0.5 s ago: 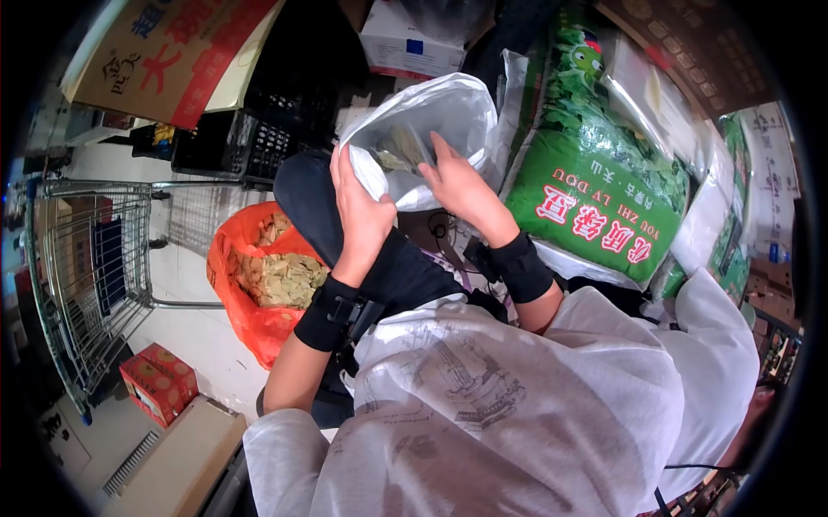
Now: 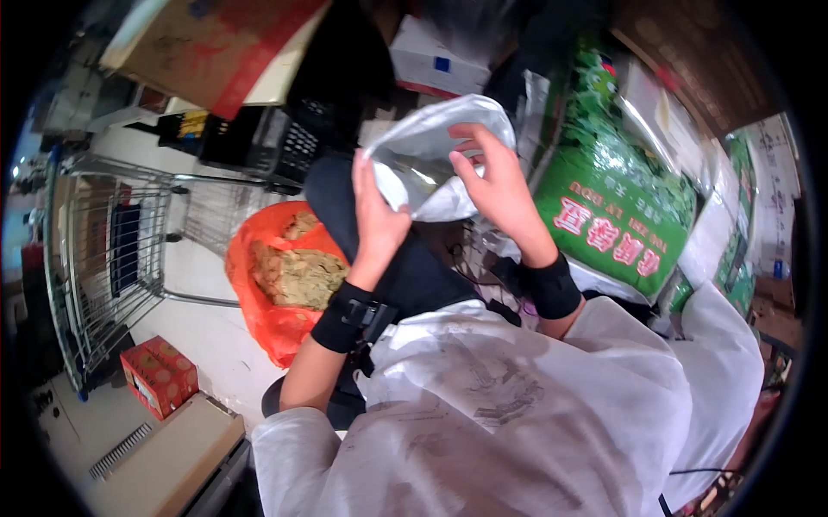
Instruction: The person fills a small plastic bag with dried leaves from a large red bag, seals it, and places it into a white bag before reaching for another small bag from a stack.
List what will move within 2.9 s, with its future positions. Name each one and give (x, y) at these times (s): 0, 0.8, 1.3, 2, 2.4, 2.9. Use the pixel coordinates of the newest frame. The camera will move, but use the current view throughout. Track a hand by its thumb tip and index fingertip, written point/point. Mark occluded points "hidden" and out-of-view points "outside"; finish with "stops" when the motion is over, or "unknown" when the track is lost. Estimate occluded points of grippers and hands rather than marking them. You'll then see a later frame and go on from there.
small empty clear plastic bag: hidden (139, 3) (132, 7) hidden (155, 312) (259, 309)
left hand: (401, 198)/(370, 150) (254, 228)/(259, 215) (250, 235)/(255, 224) (234, 260)/(236, 250) (242, 336)/(186, 311) (264, 305)/(263, 302)
right hand: (454, 154)/(453, 128) (152, 2)/outside outside unknown

